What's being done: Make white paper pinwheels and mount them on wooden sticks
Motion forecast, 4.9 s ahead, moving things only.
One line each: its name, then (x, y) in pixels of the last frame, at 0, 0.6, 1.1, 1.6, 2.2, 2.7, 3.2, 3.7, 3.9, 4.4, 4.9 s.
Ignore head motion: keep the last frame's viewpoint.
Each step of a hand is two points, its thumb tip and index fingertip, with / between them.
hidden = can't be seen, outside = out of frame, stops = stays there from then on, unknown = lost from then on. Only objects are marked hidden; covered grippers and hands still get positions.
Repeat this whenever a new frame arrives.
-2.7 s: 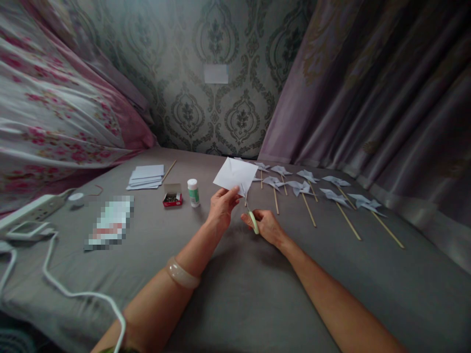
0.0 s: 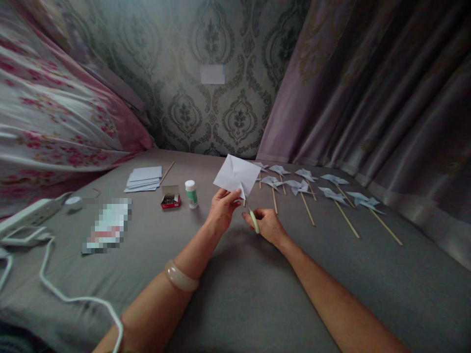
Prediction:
white paper square: (237, 175) (239, 175) (238, 176) (231, 178) (248, 192) (251, 195) (256, 186) (253, 187) (240, 181) (231, 176) (233, 177)
green-handled scissors: (249, 210) (250, 210) (249, 211) (260, 205) (283, 193) (277, 194) (282, 192) (279, 194) (269, 200) (249, 215) (250, 213)
left hand: (244, 191)/(238, 187) (241, 190)/(235, 190) (238, 189)/(235, 191) (233, 188)/(226, 191) (244, 201)/(243, 195) (244, 198)/(241, 194) (253, 198)/(246, 200) (256, 202)/(249, 202) (247, 194)/(239, 197) (239, 188)/(230, 192) (241, 189)/(232, 193)
right hand: (241, 215)/(252, 226) (242, 215)/(252, 225) (242, 216)/(251, 225) (250, 207)/(252, 213) (270, 195)/(270, 203) (265, 200)/(268, 204) (268, 195)/(270, 201) (265, 196)/(266, 203) (257, 199)/(261, 212) (239, 222)/(249, 228) (240, 216)/(250, 228)

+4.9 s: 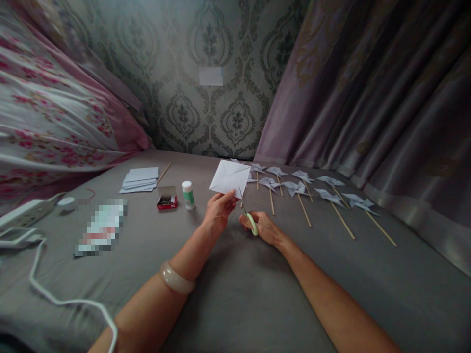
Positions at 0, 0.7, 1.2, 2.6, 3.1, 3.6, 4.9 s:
green-handled scissors: (247, 215) (247, 215) (248, 214) (249, 212) (250, 212) (249, 211) (254, 228)
right hand: (237, 218)/(247, 229) (237, 219)/(248, 229) (237, 219)/(248, 229) (239, 218)/(249, 228) (239, 216)/(250, 226) (241, 216)/(251, 227) (245, 237)/(257, 241)

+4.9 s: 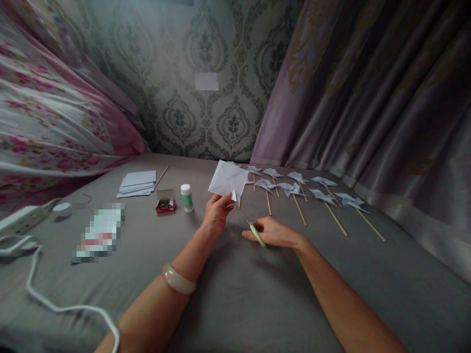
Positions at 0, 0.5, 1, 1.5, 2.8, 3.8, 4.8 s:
white paper square: (228, 180) (238, 188) (244, 194) (264, 212) (257, 221) (254, 211) (254, 211)
green-handled scissors: (252, 227) (355, 262) (379, 264) (396, 276) stops
green and white glue stick: (187, 198) (187, 198) (187, 198) (187, 198) (187, 198) (211, 194) (250, 211)
left hand: (234, 193)/(228, 194) (237, 196)/(229, 198) (239, 200)/(232, 199) (249, 217)/(249, 212) (217, 217)/(215, 217) (216, 201)/(211, 199) (256, 220)/(252, 207)
right hand: (244, 237)/(255, 241) (347, 270)/(365, 284) (373, 267)/(382, 275) (386, 277)/(400, 293) (258, 233)/(251, 227) (257, 225)/(251, 226) (254, 222)/(253, 213)

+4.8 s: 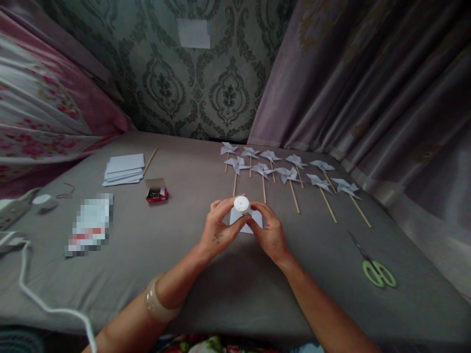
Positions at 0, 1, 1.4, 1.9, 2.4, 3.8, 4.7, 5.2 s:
green and white glue stick: (243, 209) (251, 203) (272, 199) (260, 199) (252, 198) stops
left hand: (249, 216)/(246, 202) (241, 207)/(242, 197) (239, 220)/(241, 225) (249, 233)/(249, 221) stops
right hand: (247, 216)/(246, 207) (258, 211)/(261, 204) (276, 193)/(279, 189) (259, 193)/(264, 186) (248, 197)/(251, 188) (244, 202)/(247, 204) (245, 205)/(248, 206) (246, 202)/(249, 202)

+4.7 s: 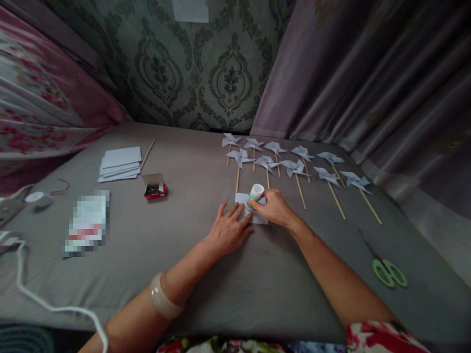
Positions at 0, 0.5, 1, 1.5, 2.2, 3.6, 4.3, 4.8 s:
green and white glue stick: (254, 198) (255, 194) (265, 190) (257, 196) (256, 196) (257, 198) (253, 196) (257, 194)
right hand: (248, 201)/(251, 202) (249, 198)/(252, 198) (257, 194)/(260, 196) (250, 199)/(253, 200) stops

